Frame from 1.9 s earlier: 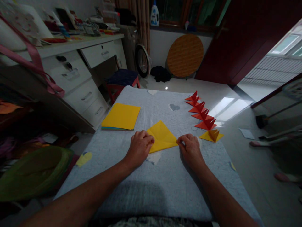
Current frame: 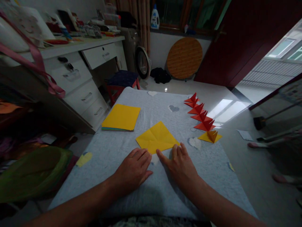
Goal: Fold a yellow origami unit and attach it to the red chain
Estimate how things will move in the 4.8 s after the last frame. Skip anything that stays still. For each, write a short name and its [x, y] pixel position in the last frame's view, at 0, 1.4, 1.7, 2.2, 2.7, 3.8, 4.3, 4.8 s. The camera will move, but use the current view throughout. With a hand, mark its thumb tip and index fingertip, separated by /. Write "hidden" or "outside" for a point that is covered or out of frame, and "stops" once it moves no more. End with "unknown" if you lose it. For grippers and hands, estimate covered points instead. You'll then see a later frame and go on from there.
left hand: [151, 170]/[153, 158] [148, 156]/[149, 141] [143, 149]/[150, 138] [144, 146]/[149, 144] [149, 152]/[152, 151] [142, 147]/[146, 147] [142, 147]/[146, 149] [143, 147]/[148, 147]
right hand: [169, 160]/[158, 150] [175, 145]/[172, 147] [179, 142]/[176, 145] [175, 146]/[171, 140] [169, 150]/[166, 153] [171, 153]/[167, 154] [174, 152]/[169, 149] [169, 158]/[165, 157]

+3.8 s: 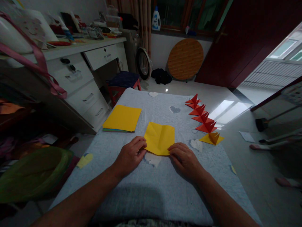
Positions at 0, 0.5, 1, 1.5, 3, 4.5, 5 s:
creased yellow origami paper: [159, 139] [163, 143] [161, 145] [162, 142] stops
right hand: [172, 155]/[168, 156] [175, 154]/[170, 152] [170, 160]/[166, 159] [170, 154]/[172, 161] [170, 153]/[173, 158] [172, 150]/[173, 155] [172, 151]/[174, 156]

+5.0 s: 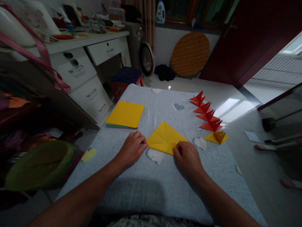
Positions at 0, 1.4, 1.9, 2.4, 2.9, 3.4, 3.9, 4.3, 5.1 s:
right hand: [175, 148]/[177, 153] [174, 148]/[172, 150] [163, 162]/[162, 150] [157, 172]/[160, 150] [154, 175]/[158, 153] [154, 174]/[155, 151] [154, 171]/[155, 150] [165, 154]/[164, 142] [172, 149]/[176, 153]

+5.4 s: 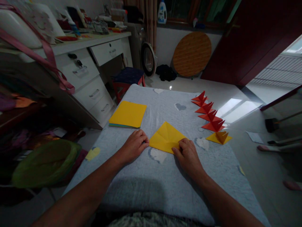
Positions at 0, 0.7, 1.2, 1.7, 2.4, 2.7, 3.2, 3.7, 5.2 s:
left hand: [149, 144]/[148, 146] [147, 143]/[148, 145] [147, 143]/[147, 145] [164, 174]/[168, 154] [160, 182]/[165, 152] [156, 179]/[160, 151] [146, 165]/[140, 143] [162, 174]/[164, 151] [155, 168]/[154, 150]
right hand: [174, 148]/[178, 153] [177, 148]/[179, 151] [178, 147]/[179, 151] [178, 147]/[179, 152] [178, 147]/[179, 151] [178, 147]/[178, 151] [178, 147]/[178, 152] [178, 147]/[178, 152] [163, 160]/[157, 150]

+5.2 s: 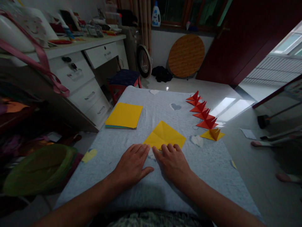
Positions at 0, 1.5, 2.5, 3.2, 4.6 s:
left hand: [152, 167]/[150, 150] [153, 137]/[156, 131] [153, 139]/[157, 131] [154, 143]/[155, 145] [150, 148]/[149, 151]
right hand: [159, 159]/[154, 149] [177, 144]/[173, 147] [167, 146]/[165, 146] [167, 149]/[166, 150] [171, 147]/[169, 150]

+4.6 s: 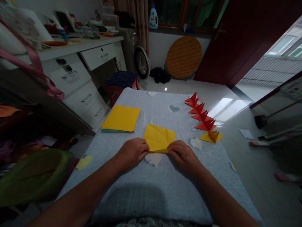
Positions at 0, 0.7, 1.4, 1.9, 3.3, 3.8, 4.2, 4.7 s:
left hand: [147, 152]/[147, 155] [141, 150]/[141, 153] [142, 146]/[144, 149] [141, 142]/[144, 145] [143, 144]/[143, 146] [143, 143]/[143, 145] [146, 150]/[150, 148] [144, 144]/[144, 145]
right hand: [169, 151]/[167, 154] [171, 147]/[170, 149] [162, 159]/[162, 162] [166, 158]/[162, 157] [167, 148]/[168, 151] stops

